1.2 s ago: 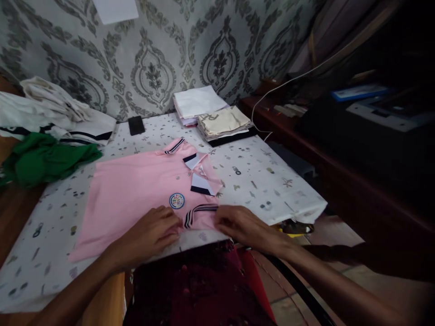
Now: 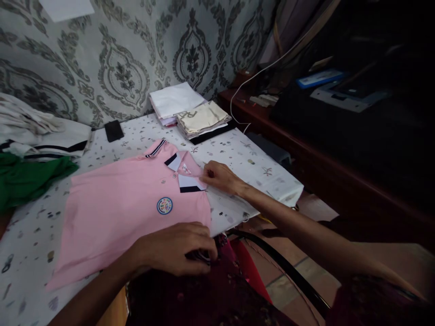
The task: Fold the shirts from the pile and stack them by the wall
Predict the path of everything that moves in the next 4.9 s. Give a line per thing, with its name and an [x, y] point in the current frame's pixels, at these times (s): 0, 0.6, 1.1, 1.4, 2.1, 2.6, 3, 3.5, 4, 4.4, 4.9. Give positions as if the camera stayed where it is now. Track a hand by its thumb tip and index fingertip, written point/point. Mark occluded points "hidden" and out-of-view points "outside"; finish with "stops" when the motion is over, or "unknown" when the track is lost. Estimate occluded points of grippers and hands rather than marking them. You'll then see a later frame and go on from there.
pink polo shirt: [133, 213] [133, 210] [132, 211] [131, 203] [144, 203] [147, 200] [145, 201] [145, 202] [143, 204] [138, 203] [135, 212]
left hand: [209, 262]/[213, 263] [199, 213]/[204, 207] [204, 216]/[212, 202] [178, 198]/[185, 197] [123, 150]/[127, 151] [93, 195]/[87, 185] [74, 203]/[70, 191] [84, 237]/[81, 219] [92, 172]/[95, 166] [81, 172]/[79, 176] [73, 209]/[86, 204]
right hand: [203, 177]/[207, 179] [194, 173]/[202, 175] [199, 178]/[202, 180] [188, 160]/[189, 164] [172, 145]/[172, 148] [157, 144]/[158, 140] [156, 135]/[158, 135] [159, 141]/[157, 135] [150, 131]/[150, 131] [149, 125]/[150, 119] [171, 178]/[165, 178]

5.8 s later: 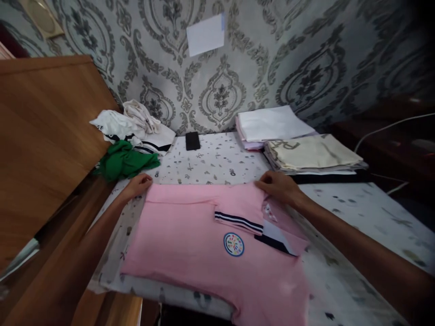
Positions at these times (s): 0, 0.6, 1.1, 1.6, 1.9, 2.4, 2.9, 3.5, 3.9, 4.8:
pink polo shirt: [204, 237] [204, 234] [204, 237] [204, 239] [208, 236] [203, 240] [203, 242] [202, 224] [210, 232] [216, 232]
left hand: [153, 181]/[151, 181] [150, 181]/[145, 183] [166, 199]/[166, 185] [162, 202]/[161, 187] [163, 242]/[175, 226] [143, 281]/[153, 271] [129, 260]/[133, 256] [148, 226]/[147, 218] [246, 202]/[242, 195] [245, 210]/[245, 204]
right hand: [256, 182]/[260, 184] [259, 182]/[262, 184] [257, 181]/[253, 179] [249, 230]/[244, 227] [269, 303]/[255, 278] outside/[253, 325] [273, 309]/[262, 305] [278, 249]/[277, 225] [292, 271]/[291, 262] [307, 266]/[308, 279]

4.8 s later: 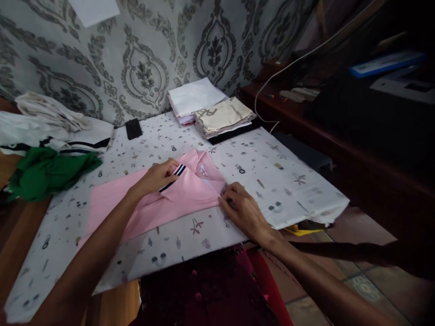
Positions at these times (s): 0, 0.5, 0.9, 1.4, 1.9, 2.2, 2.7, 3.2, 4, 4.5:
pink polo shirt: [158, 201] [152, 200] [148, 201] [155, 198] [151, 198] stops
left hand: [179, 175]/[180, 170] [164, 179]/[168, 176] [168, 191]/[175, 183] [148, 205]/[145, 186] [79, 231]/[85, 228] [76, 242]/[79, 241] [84, 231]/[86, 223] [107, 237]/[105, 213] [85, 230]/[89, 226] [90, 227]/[97, 224]
right hand: [221, 196]/[223, 205] [208, 195]/[203, 195] [174, 196]/[163, 191] [170, 198]/[167, 182] [154, 202]/[149, 194] [149, 202]/[149, 202] [150, 199]/[147, 200] [152, 198]/[147, 196] [162, 190]/[152, 187] [183, 169]/[180, 166]

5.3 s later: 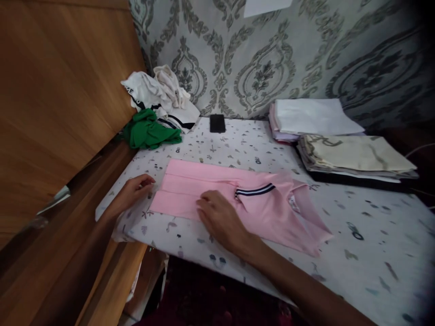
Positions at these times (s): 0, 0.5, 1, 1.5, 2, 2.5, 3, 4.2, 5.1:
pink polo shirt: [230, 201] [230, 198] [231, 197] [255, 203] [258, 205] [253, 202] [256, 202] [247, 203] [246, 203]
left hand: [153, 184]/[154, 184] [170, 159]/[167, 159] unknown
right hand: [201, 207]/[198, 207] [157, 210]/[155, 207] [169, 203]/[165, 199] [229, 216]/[232, 213] [239, 214]/[238, 217] [240, 221]/[231, 204] [240, 216]/[234, 207] [229, 173]/[224, 169] [233, 175]/[228, 167]

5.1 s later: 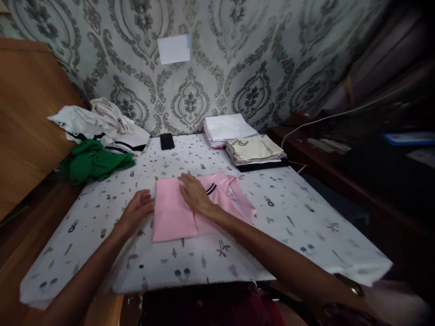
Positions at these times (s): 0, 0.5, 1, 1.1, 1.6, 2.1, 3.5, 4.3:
pink polo shirt: [197, 206] [201, 207] [226, 200] [230, 200] [230, 204] [228, 206] [227, 199] [223, 203]
left hand: [156, 199]/[152, 193] [173, 201]/[165, 203] [217, 173]/[210, 166] [236, 174]/[230, 168] [241, 180]/[235, 174] [246, 186]/[239, 179] [247, 246]/[249, 219] [204, 176]/[204, 176]
right hand: [182, 185]/[178, 179] [189, 179]/[183, 175] [218, 171]/[199, 167] [232, 172]/[209, 169] [235, 170]/[222, 173] [241, 172]/[239, 168] [237, 182]/[230, 173] [212, 183]/[212, 174]

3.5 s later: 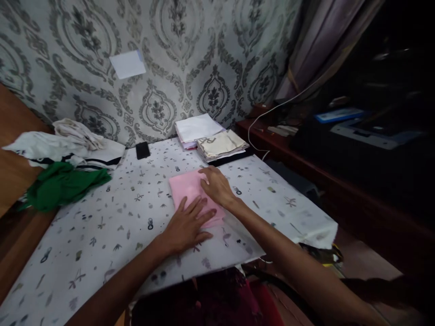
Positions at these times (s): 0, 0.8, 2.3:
left hand: [213, 236]/[215, 210] [175, 179]/[174, 179] [179, 200]/[179, 196]
right hand: [201, 179]/[196, 172] [182, 184]/[183, 176] [205, 179]/[207, 176]

